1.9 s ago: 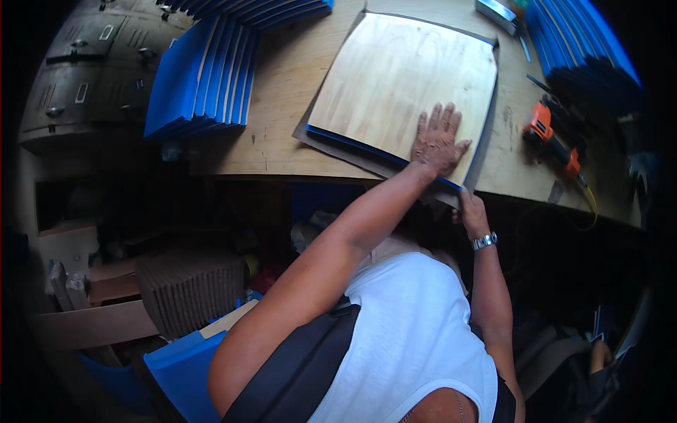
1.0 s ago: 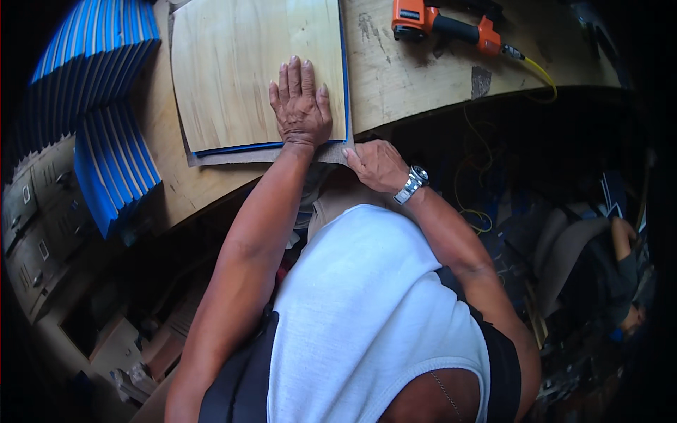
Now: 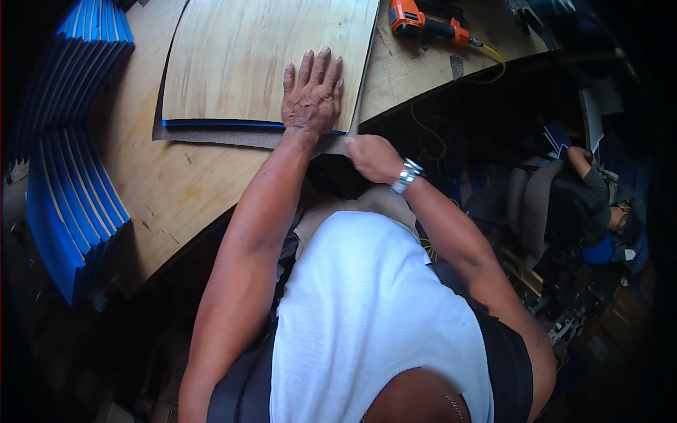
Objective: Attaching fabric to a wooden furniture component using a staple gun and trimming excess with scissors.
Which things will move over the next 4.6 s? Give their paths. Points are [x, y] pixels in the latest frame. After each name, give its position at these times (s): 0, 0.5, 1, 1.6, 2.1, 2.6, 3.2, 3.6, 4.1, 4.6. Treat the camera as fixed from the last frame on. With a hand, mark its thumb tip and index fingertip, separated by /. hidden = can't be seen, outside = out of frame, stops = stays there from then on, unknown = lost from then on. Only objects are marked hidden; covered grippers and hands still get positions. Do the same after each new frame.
wooden seat panel with blue foam and brown fabric: [270, 58] [273, 50] [274, 58] [284, 50] [288, 57] [302, 46] [305, 42] [300, 49] [298, 53] [303, 53]
left hand: [340, 83]/[338, 57] [339, 86]/[333, 60] [344, 93]/[340, 65] [362, 113]/[344, 89] [355, 115]/[349, 107] [354, 143]/[347, 144] [369, 146]/[367, 153] [351, 132]/[347, 145] [332, 140]/[335, 161] [334, 130]/[337, 157]
right hand: [347, 144]/[356, 156] [344, 147]/[356, 155] [345, 151]/[356, 164] [336, 147]/[341, 149] [373, 94]/[373, 92] [288, 119]/[261, 102] [307, 113]/[275, 98] [303, 112]/[272, 98] [326, 87]/[300, 66] [435, 37]/[430, 20]

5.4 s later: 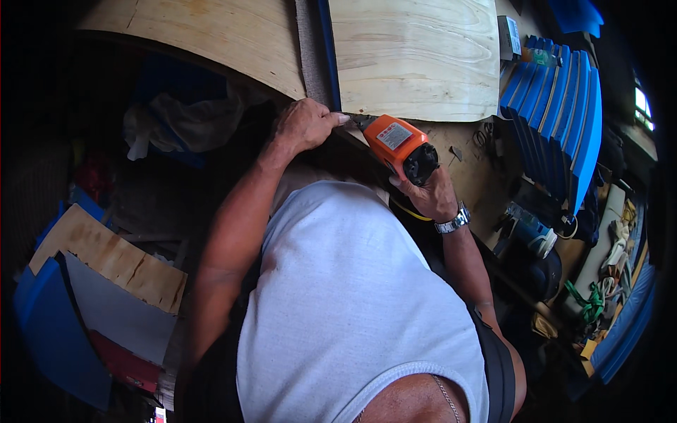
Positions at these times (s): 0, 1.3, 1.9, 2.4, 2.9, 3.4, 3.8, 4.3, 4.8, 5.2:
wooden seat panel with blue foam and brown fabric: [410, 55] [409, 46] [419, 35] [399, 33] [381, 27] [403, 45] [386, 39] [384, 39] [399, 37] [373, 37]
orange pneumatic staple gun: [402, 150] [413, 163] [454, 169] [469, 179] stops
left hand: [345, 116]/[318, 130] [341, 104]/[319, 120] [323, 51]/[293, 54] outside outside/[217, 10] [334, 160]/[331, 154] [364, 149]/[377, 143] [332, 161]/[354, 154] [379, 146]/[400, 137] [275, 123]/[309, 100]
right hand: [392, 179]/[398, 167] [410, 190]/[413, 173] [444, 191]/[464, 170] [409, 156]/[434, 156] [391, 123]/[408, 113] [418, 155]/[404, 157] [342, 150]/[315, 145] [326, 149]/[314, 142] [350, 147]/[330, 150] [262, 136]/[253, 144]

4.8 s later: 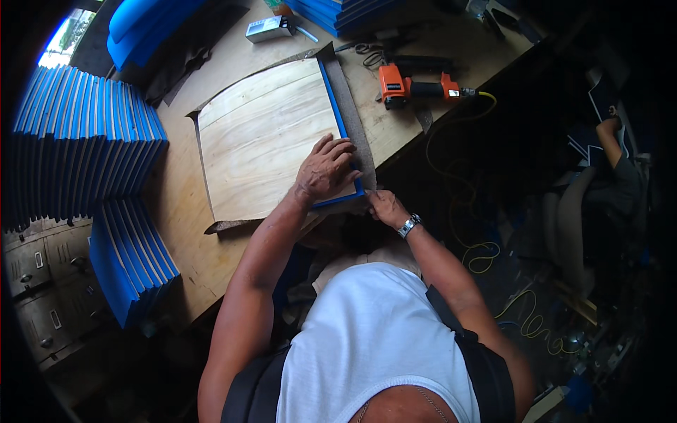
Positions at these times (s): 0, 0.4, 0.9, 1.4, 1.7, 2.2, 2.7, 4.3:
wooden seat panel with blue foam and brown fabric: [273, 140] [269, 164] [253, 164] [308, 180] [305, 189] [310, 177] [322, 171] [303, 190]
left hand: [358, 176]/[354, 154] [313, 247]/[303, 222] [217, 246]/[217, 246] [273, 265]/[273, 264] [295, 293]/[294, 282] [314, 246]/[309, 239] [349, 269]/[349, 266] [290, 289]/[291, 284]
right hand: [366, 190]/[367, 205] [328, 254]/[335, 260] [320, 129]/[334, 125] [385, 168]/[397, 156] [400, 191]/[401, 174] [411, 175]/[407, 177] [440, 146]/[438, 144] [355, 164]/[330, 168]

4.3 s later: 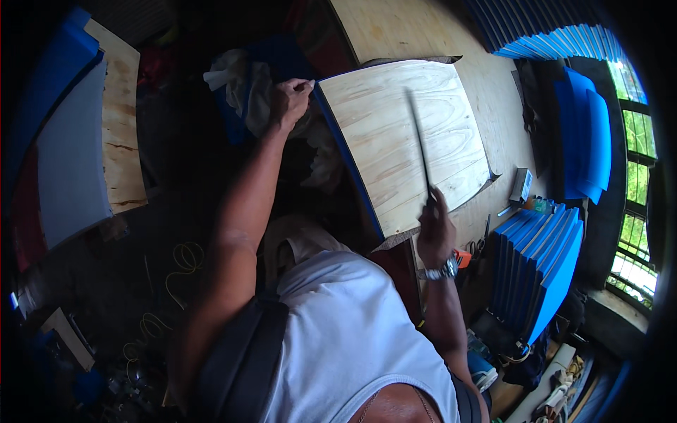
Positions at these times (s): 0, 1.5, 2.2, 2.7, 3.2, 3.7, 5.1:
wooden seat panel with blue foam and brown fabric: [402, 143] [407, 142] [384, 122] [402, 141] [407, 140] [413, 138] [405, 143]
long flat metal blade: [421, 153] [393, 155] hidden hidden hidden hidden hidden
long knife with pale handle: [486, 233] [486, 233] [486, 233] [496, 232] [365, 103] [325, 97] [332, 129]
left hand: [311, 81]/[311, 83] [296, 79]/[295, 80] [267, 68]/[265, 66] [286, 79]/[285, 80] [308, 80]/[304, 84] [316, 88]/[312, 89] [289, 88]/[291, 92]
right hand: [430, 213]/[436, 192] [426, 202]/[436, 189] [463, 277]/[473, 275] [486, 245]/[492, 240] [371, 133]/[375, 110] [335, 115]/[331, 92] [351, 148]/[341, 129]

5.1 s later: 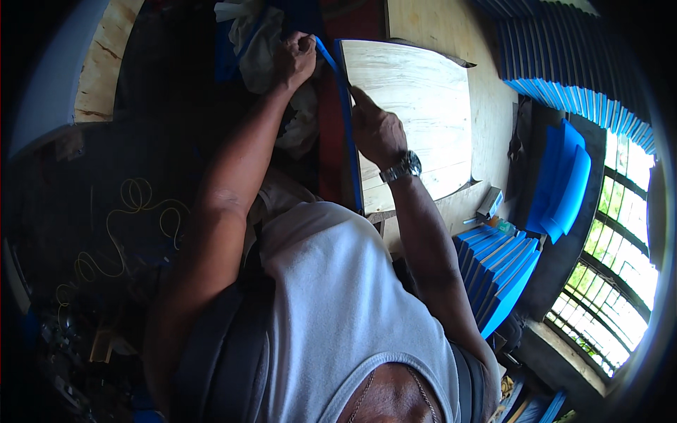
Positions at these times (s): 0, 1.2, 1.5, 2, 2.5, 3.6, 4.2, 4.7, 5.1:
long knife with pale handle: [348, 85] [353, 112] [359, 161] [360, 164] [364, 201] [379, 239] [409, 236] [391, 224] [438, 222]
thin blue foam strip: [336, 74] [343, 102] [333, 112] [324, 114] [308, 125] [276, 147] [253, 185] [260, 177] [266, 170]
left hand: [313, 34]/[312, 39] [330, 80]/[328, 79] [309, 64]/[305, 69] [287, 62]/[286, 70] [261, 67]/[264, 80] [203, 91]/[211, 98] [221, 187]/[218, 181] [329, 204]/[322, 199] [241, 174]/[239, 174]
right hand: [359, 109]/[356, 88] [358, 141]/[357, 116] [370, 191]/[369, 164] [367, 196]/[366, 170] [375, 232]/[374, 209] [394, 268]/[390, 247] [418, 274]/[421, 250] [405, 261]/[407, 240] [430, 258]/[439, 240]

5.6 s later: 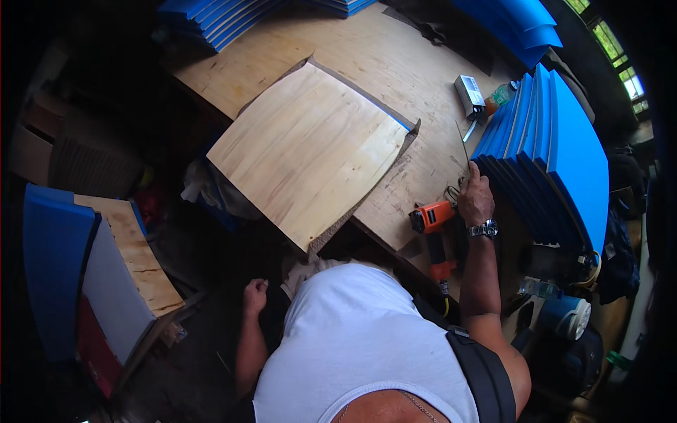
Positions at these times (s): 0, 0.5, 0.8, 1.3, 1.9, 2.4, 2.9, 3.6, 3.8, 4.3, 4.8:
wooden seat panel with blue foam and brown fabric: [312, 150] [312, 150] [310, 152] [306, 113] [314, 111] [314, 109] [326, 112] [331, 111] stops
long knife with pale handle: [465, 150] [453, 126] [453, 126] [453, 126] [453, 126] [453, 126] [453, 126] hidden hidden hidden hidden
left hand: [265, 282]/[263, 282] [201, 149]/[198, 148] [231, 137]/[241, 141] [284, 200]/[295, 207] [314, 184]/[325, 167] [317, 199]/[347, 184] [328, 206]/[349, 193] [347, 179]/[361, 169] [344, 179]/[359, 170] [344, 181]/[356, 174] [325, 200]/[335, 196]
right hand: [465, 182]/[469, 164] [392, 206]/[397, 219] [326, 238]/[329, 241] [414, 139]/[421, 124] [322, 215]/[319, 226] [333, 213]/[324, 224] [338, 207]/[327, 210] [316, 198]/[308, 215] [314, 203]/[307, 222] [316, 204]/[302, 220] [347, 198]/[333, 207]

